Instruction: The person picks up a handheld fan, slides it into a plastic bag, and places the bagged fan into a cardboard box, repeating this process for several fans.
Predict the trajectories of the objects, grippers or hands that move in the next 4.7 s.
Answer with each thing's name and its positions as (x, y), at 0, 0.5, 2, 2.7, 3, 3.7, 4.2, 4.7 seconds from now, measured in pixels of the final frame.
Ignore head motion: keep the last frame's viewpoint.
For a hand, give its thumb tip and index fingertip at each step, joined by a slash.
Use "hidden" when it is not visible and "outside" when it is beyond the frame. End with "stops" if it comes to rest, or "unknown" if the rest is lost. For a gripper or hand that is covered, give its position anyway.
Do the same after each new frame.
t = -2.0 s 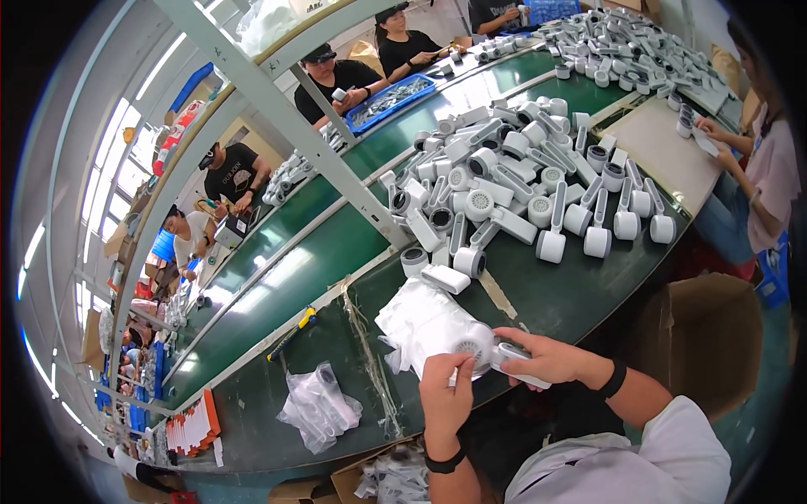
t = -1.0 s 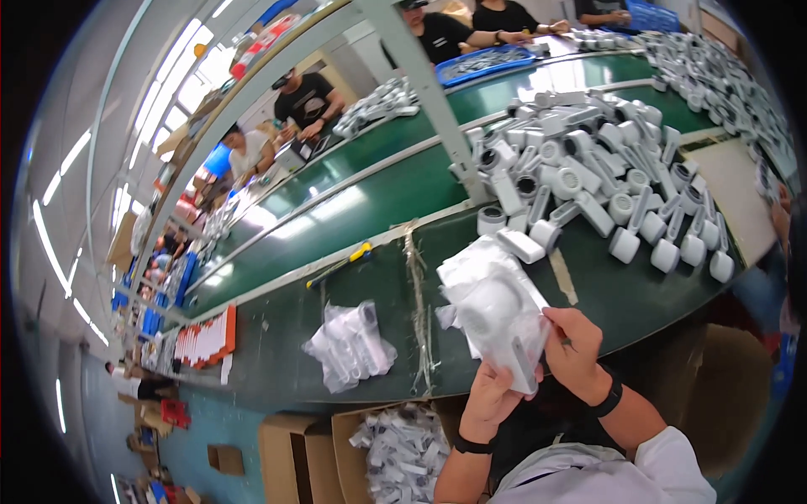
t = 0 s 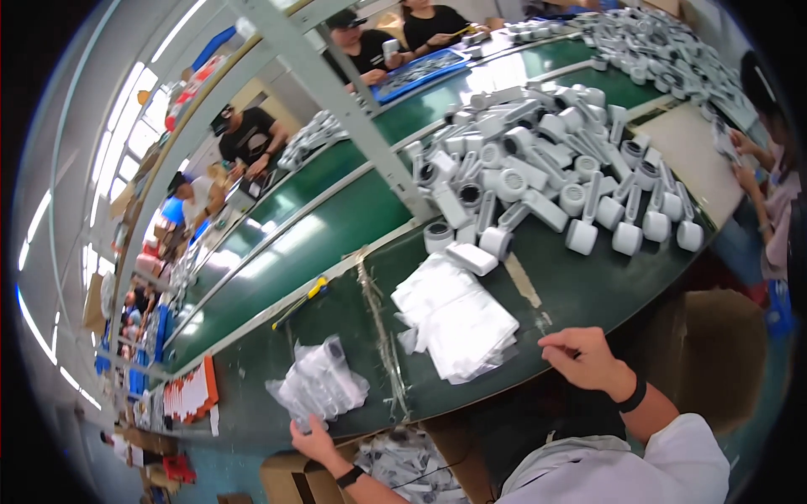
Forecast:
white handheld fan: (584, 224) (584, 224) (511, 293) (522, 359) (507, 358) (507, 307) (436, 346) (280, 434)
clear plastic bag: hidden hidden (460, 321) (465, 318) (464, 319) (515, 317) (435, 356) (279, 436)
left hand: (306, 421)/(288, 423) (455, 364)/(447, 347) (465, 339)/(465, 333) (468, 332)/(470, 325) (462, 340)/(464, 333) (487, 372)/(480, 357) (455, 383)/(461, 360) (310, 450)/(299, 446)
right hand: (548, 352)/(543, 342) (606, 224)/(603, 209) (500, 333)/(519, 298) (542, 370)/(532, 295) (525, 367)/(504, 324) (508, 332)/(506, 309) (491, 352)/(487, 340) (502, 396)/(495, 380)

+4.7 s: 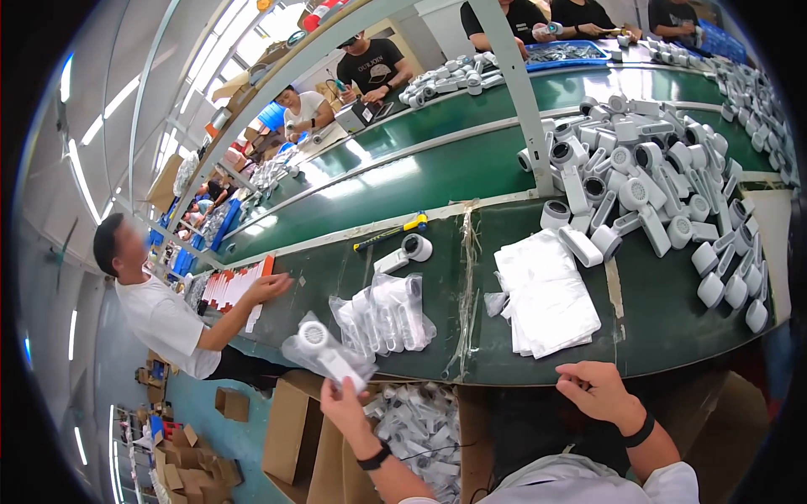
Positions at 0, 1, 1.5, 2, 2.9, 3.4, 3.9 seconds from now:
white handheld fan: (327, 352) hidden hidden hidden (348, 334) stops
clear plastic bag: (328, 353) hidden hidden hidden (347, 337) stops
white handheld fan with dark face: (406, 253) (413, 254) (411, 252) (431, 255) (631, 323) (597, 285) (609, 276)
left hand: (348, 376)/(338, 369) (398, 272)/(387, 261) (400, 269)/(396, 252) (456, 278)/(436, 266) (557, 319)/(551, 316) (561, 313)/(558, 311) (529, 301)/(535, 305)
right hand: (559, 387)/(560, 371) (597, 355)/(595, 353) (596, 357)/(596, 357) (592, 358)/(595, 353) (613, 366)/(623, 340) (573, 327)/(592, 304) (586, 314)/(601, 300)

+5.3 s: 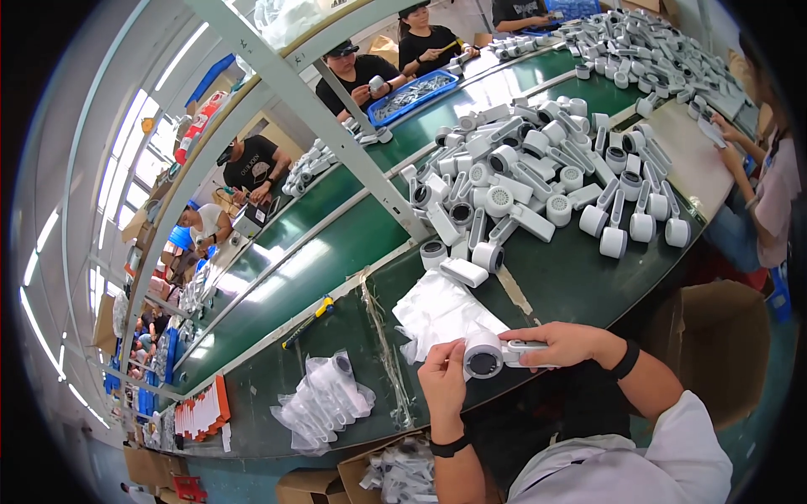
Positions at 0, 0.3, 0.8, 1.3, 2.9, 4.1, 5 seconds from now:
white handheld fan with dark face: (498, 355) (499, 345) (496, 359) (481, 336) (287, 437) stops
clear plastic bag: (448, 328) (449, 325) (459, 337) (461, 334) (287, 437) stops
bunch of bagged white fans: (318, 404) (318, 404) (318, 404) (318, 404) (318, 404) (318, 404) (300, 403)
left hand: (460, 344)/(463, 341) (464, 346)/(465, 339) (472, 354)/(469, 345) (505, 361)/(498, 351) (302, 442)/(300, 446) (343, 406)/(311, 403) (332, 411)/(312, 412)
right hand: (522, 362)/(500, 339) (522, 357)/(505, 328) (518, 366)/(494, 333) (502, 353)/(499, 320) (499, 390)/(495, 385) stops

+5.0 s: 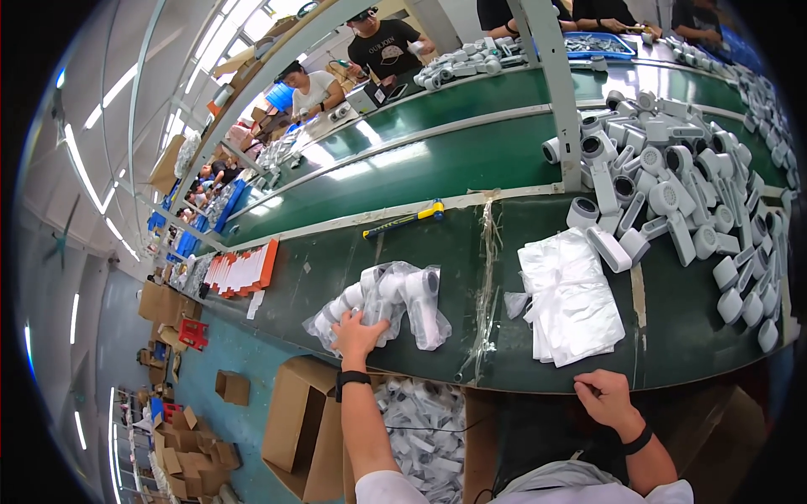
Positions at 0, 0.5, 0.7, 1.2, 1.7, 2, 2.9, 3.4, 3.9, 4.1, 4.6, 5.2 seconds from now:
white handheld fan: (354, 307) (354, 307) (355, 309) (349, 315) (345, 316) (326, 339) hidden hidden hidden hidden hidden hidden
clear plastic bag: (354, 307) (354, 307) (355, 309) (349, 315) (345, 316) (326, 339) hidden hidden hidden hidden hidden hidden
white handheld fan: (338, 316) (338, 315) (339, 317) (333, 323) (330, 325) (315, 350) hidden hidden hidden hidden hidden hidden
clear plastic bag: (338, 316) (338, 315) (339, 317) (333, 323) (330, 325) (315, 350) hidden hidden hidden hidden hidden hidden
white handheld fan with dark face: (324, 330) (323, 329) (324, 331) (318, 338) (317, 343) (306, 368) hidden hidden hidden hidden hidden hidden
clear plastic bag: (324, 330) (323, 329) (324, 331) (318, 338) (317, 343) (306, 368) hidden hidden hidden hidden hidden hidden
bunch of bagged white fans: (362, 307) (362, 306) (362, 308) (356, 315) (355, 317) (341, 338) (384, 447) hidden hidden hidden hidden hidden
bagged white fan: (426, 306) (426, 306) (426, 306) (426, 306) (426, 306) (426, 306) (426, 306) (426, 306) (409, 312) (364, 368) hidden hidden
left hand: (387, 324)/(362, 315) (384, 324)/(359, 313) (383, 326)/(360, 318) (379, 335)/(354, 326) (373, 335)/(351, 327) (359, 360)/(336, 356) (387, 444)/(384, 454) (347, 387)/(338, 381) (409, 338)/(380, 324) (366, 393)/(351, 380) (422, 487)/(412, 476) (393, 387)/(392, 379)

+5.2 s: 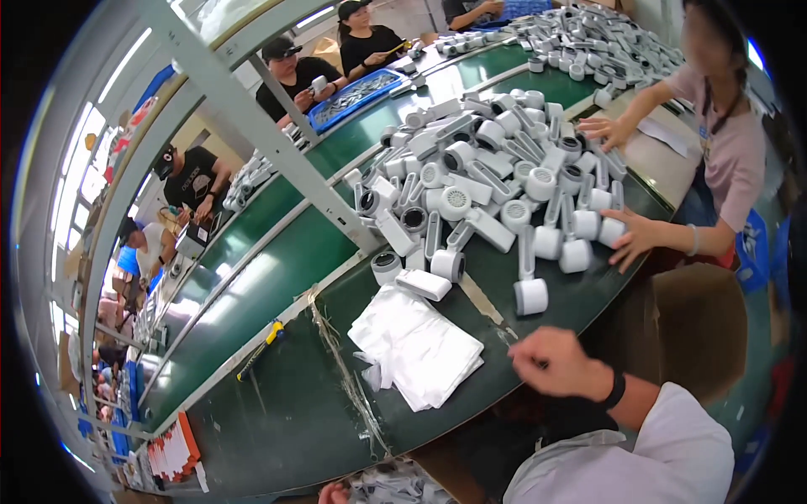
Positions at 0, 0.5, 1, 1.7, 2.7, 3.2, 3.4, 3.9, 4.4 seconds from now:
white handheld fan: (530, 282) (477, 313) (468, 300) (480, 326) (501, 379) (483, 370) (476, 365) (468, 366) (466, 347)
clear plastic bag: hidden (416, 345) (416, 345) (420, 354) (426, 354) (429, 360) (437, 360) (442, 362) (469, 348)
left hand: (338, 491)/(333, 485) (448, 369)/(435, 360) (442, 368)/(435, 366) (438, 373)/(435, 371) (459, 377)/(446, 367) (447, 387)/(443, 381) (465, 395)/(467, 387) (462, 395)/(467, 393) (498, 406)/(488, 395)
right hand: (522, 356)/(517, 350) (488, 299)/(474, 294) (487, 285)/(475, 272) (473, 369)/(488, 324) (521, 393)/(501, 338) (497, 384)/(481, 352) (490, 382)/(484, 333) (485, 385)/(475, 343) (484, 355)/(477, 336)

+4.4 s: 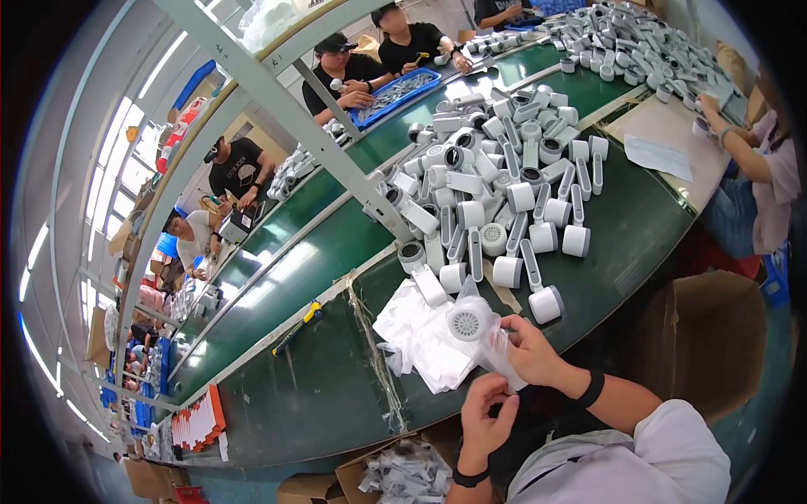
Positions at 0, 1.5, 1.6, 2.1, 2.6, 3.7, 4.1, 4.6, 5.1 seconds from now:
white handheld fan: (480, 335) (345, 384) stops
clear plastic bag: (483, 336) (345, 384) stops
white handheld fan with dark face: (541, 291) (525, 306) (516, 309) (504, 326) (489, 306) (506, 305) (520, 358) (517, 389) (509, 382)
clear plastic bag: hidden (434, 328) (434, 328) (435, 331) (435, 337) (446, 336) (441, 334) (442, 335) (451, 338)
left hand: (501, 392)/(493, 380) (450, 371)/(437, 359) (461, 363)/(453, 352) (446, 353)/(444, 349) (450, 351)/(452, 350) (465, 348)/(465, 341) (467, 343)/(468, 339) (460, 346)/(462, 340) (463, 339)/(473, 339)
right hand: (494, 343)/(490, 326) (545, 287)/(531, 278) (546, 295)/(536, 280) (513, 347)/(513, 329) (482, 342)/(491, 322) (503, 341)/(513, 317) (543, 367)/(529, 327) (543, 396)/(513, 370) (530, 392)/(495, 344)

